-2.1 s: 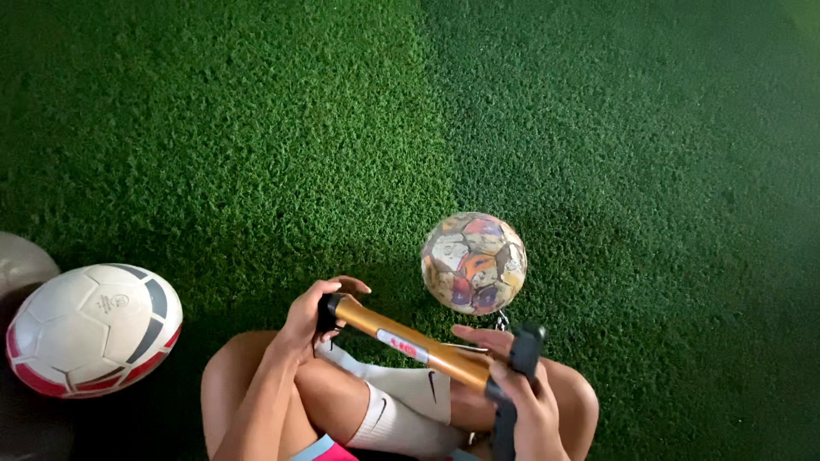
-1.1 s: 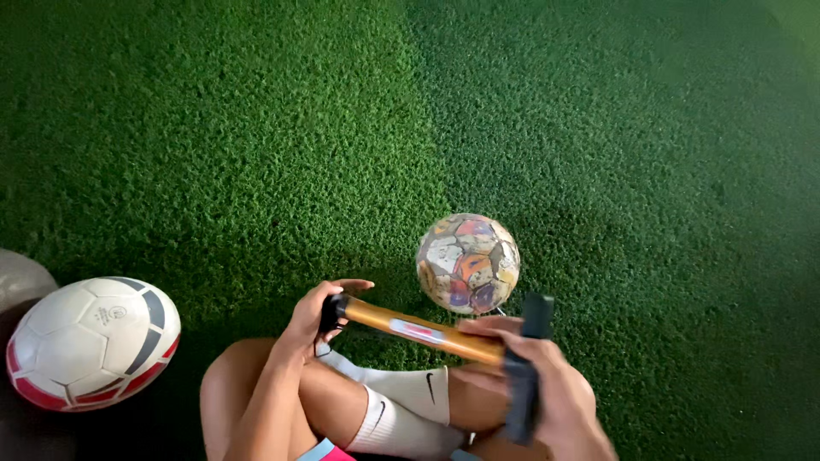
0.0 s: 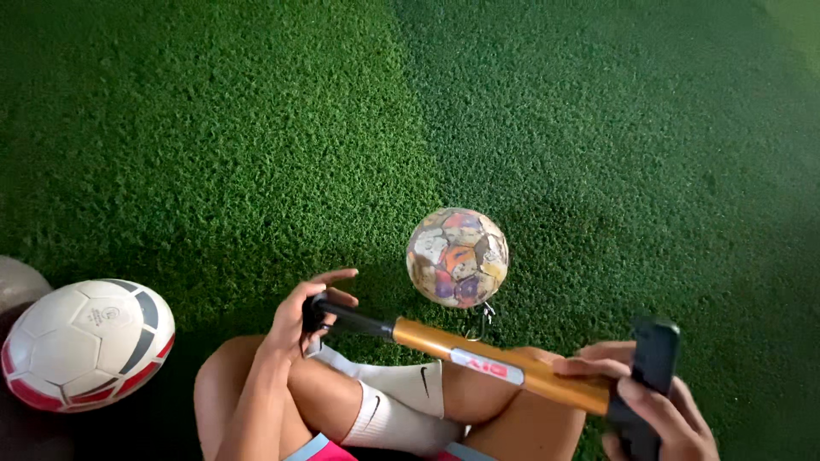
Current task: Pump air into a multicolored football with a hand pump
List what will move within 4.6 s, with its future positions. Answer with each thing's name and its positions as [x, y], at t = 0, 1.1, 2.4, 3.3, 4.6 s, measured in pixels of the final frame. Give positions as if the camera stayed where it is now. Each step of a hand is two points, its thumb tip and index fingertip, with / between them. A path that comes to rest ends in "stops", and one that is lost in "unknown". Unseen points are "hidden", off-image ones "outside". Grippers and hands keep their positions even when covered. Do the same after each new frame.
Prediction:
orange and black hand pump: [497, 369] [405, 349] [499, 368] [473, 351] [407, 346]
left hand: [321, 285]/[352, 273] [331, 295]/[363, 294] [320, 284]/[349, 270] [314, 281]/[343, 263] [335, 282]/[338, 300]
right hand: [617, 386]/[578, 364] [490, 352]/[460, 340] [608, 375]/[579, 353] [566, 355]/[548, 344] [487, 346]/[477, 362]

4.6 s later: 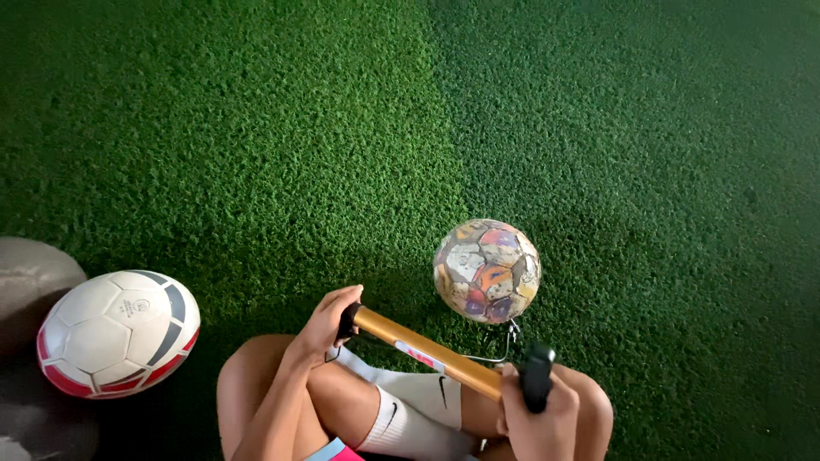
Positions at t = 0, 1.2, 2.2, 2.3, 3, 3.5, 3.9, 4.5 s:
orange and black hand pump: [429, 357] [504, 364] [533, 396] [508, 385] [499, 377] [432, 350] [488, 370] [481, 369]
left hand: [359, 287]/[360, 305] [343, 287]/[342, 309] [346, 291]/[361, 303] [350, 291]/[364, 304] [336, 280]/[346, 304] [346, 285]/[347, 305] [351, 287]/[358, 310] [343, 289]/[350, 315]
right hand: [513, 365]/[502, 380] [595, 370]/[599, 391] [633, 398]/[642, 409] [602, 389]/[611, 395] [594, 386]/[599, 393] [518, 357]/[520, 390] [580, 378]/[575, 397] [571, 381]/[564, 398]

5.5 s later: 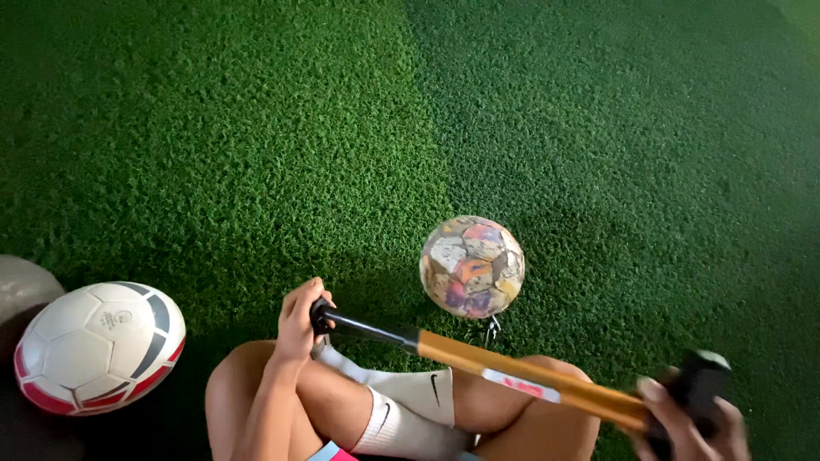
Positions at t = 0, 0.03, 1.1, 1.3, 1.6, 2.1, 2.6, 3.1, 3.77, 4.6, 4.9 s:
orange and black hand pump: [529, 382] [533, 383] [427, 345] [424, 347] [487, 358] [410, 345] [406, 353] [508, 359] [410, 342] [413, 355] [423, 369]
left hand: [319, 283]/[333, 310] [322, 284]/[336, 310] [356, 295]/[343, 316] [352, 292]/[346, 315] [324, 284]/[336, 306] [340, 293]/[357, 315] [351, 298]/[355, 322] [321, 283]/[336, 285] [340, 286]/[354, 308] [341, 297]/[339, 319] [361, 301]/[371, 320]
right hand: [631, 381]/[632, 390] [629, 382]/[631, 392] [507, 343]/[509, 370] [500, 347]/[502, 365] [584, 369]/[590, 362] [493, 346]/[506, 368] [463, 408]/[466, 396] [581, 368]/[567, 364] [482, 354]/[484, 365] [485, 367]/[475, 376] [497, 389]/[490, 377]

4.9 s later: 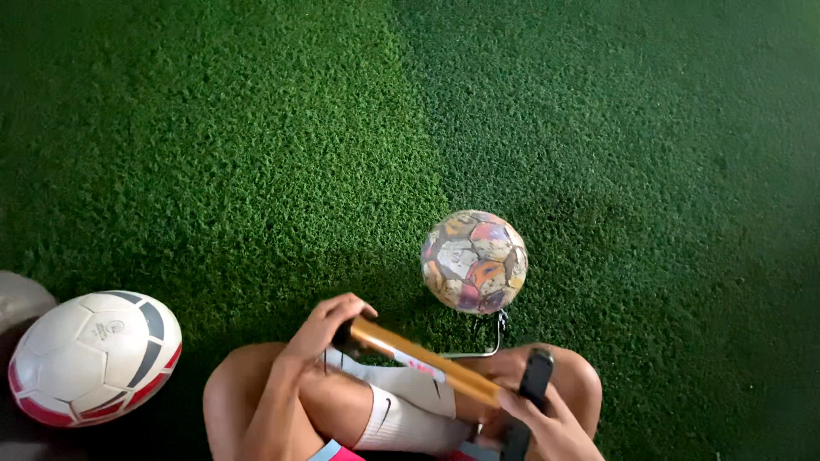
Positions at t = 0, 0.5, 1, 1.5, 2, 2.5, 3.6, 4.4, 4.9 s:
orange and black hand pump: [424, 362] [424, 370] [422, 313] stops
multicolored football: [474, 261] [474, 261] [441, 260] [448, 243] [449, 251] [418, 259] [410, 220] [407, 251] [397, 238]
left hand: [358, 299]/[370, 317] [368, 340]/[365, 333] [411, 280]/[371, 243] [449, 247]/[398, 231] [441, 262]/[394, 232] [398, 253]/[374, 232] [381, 200]/[382, 213] [384, 241]/[376, 215] [367, 229]/[364, 210]
right hand: [499, 381]/[492, 369] [535, 307]/[538, 293] [435, 276]/[448, 218] [447, 258]/[460, 210] [456, 267]/[476, 204] [402, 259]/[402, 222] [398, 195]/[407, 210] [383, 274]/[399, 225] [368, 224]/[377, 206]

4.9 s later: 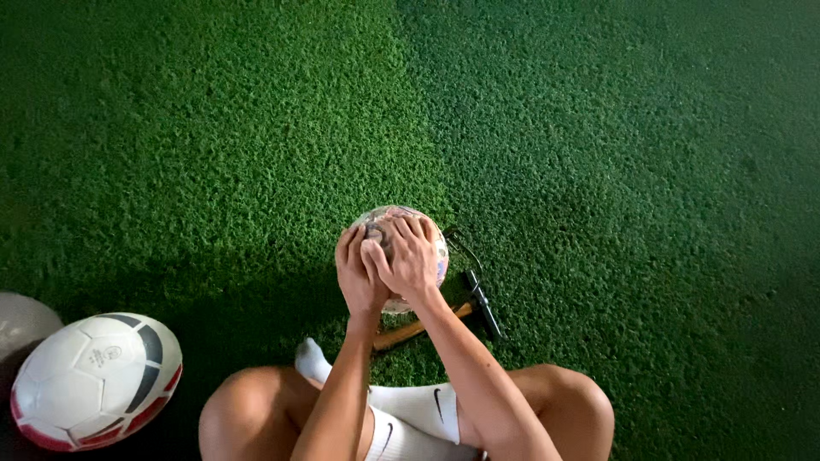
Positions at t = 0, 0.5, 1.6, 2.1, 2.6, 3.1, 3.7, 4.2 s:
orange and black hand pump: [420, 327] [420, 327] [419, 320] [444, 357] [468, 365] [447, 396] [536, 432] [407, 412]
multicolored football: [396, 259] [397, 245] [400, 260] [392, 271] [402, 290] stops
left hand: [367, 247]/[365, 226] [370, 217]/[376, 227] [404, 269]/[393, 225] [404, 280]/[359, 228] outside/[366, 353] [336, 360]/[347, 374] [299, 348]/[320, 344] [320, 346]/[335, 318]
right hand: [367, 242]/[378, 222] [386, 207]/[391, 220] [467, 296]/[481, 287] [497, 347]/[505, 341] [555, 365]/[562, 369] [549, 428]/[545, 401] [657, 460]/[591, 420] outside/[452, 434]

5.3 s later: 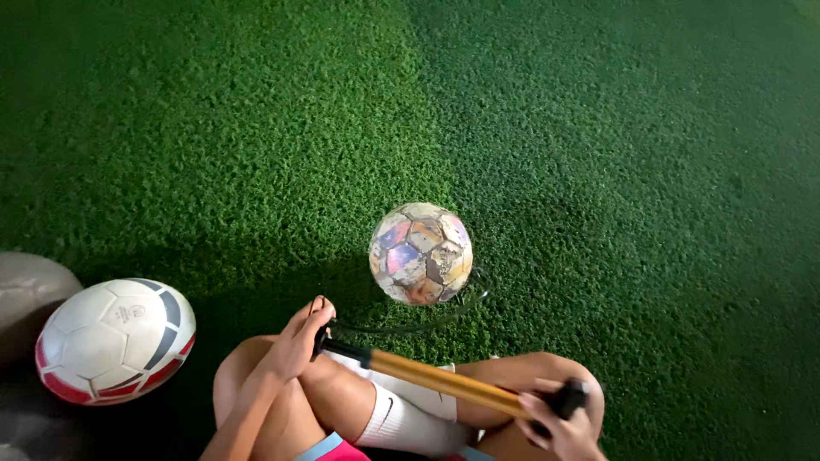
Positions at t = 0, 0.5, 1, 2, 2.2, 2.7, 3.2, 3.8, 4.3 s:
orange and black hand pump: [448, 383] [417, 355] [540, 382] [598, 401] [502, 370] [408, 335] [573, 381] [421, 349] [533, 372]
left hand: [328, 308]/[331, 324] [329, 299]/[324, 315] [319, 291]/[325, 308] [322, 297]/[330, 313] [324, 298]/[329, 316] [315, 298]/[324, 310] [321, 299]/[329, 314] [324, 299]/[332, 316] [326, 300]/[354, 296]
right hand: [525, 398]/[511, 390] [487, 362]/[467, 353] [628, 385]/[603, 380] [688, 399]/[653, 388] [583, 388]/[589, 359] [475, 323]/[467, 328] [676, 388]/[637, 374] [497, 344]/[485, 342] [633, 379]/[600, 366]

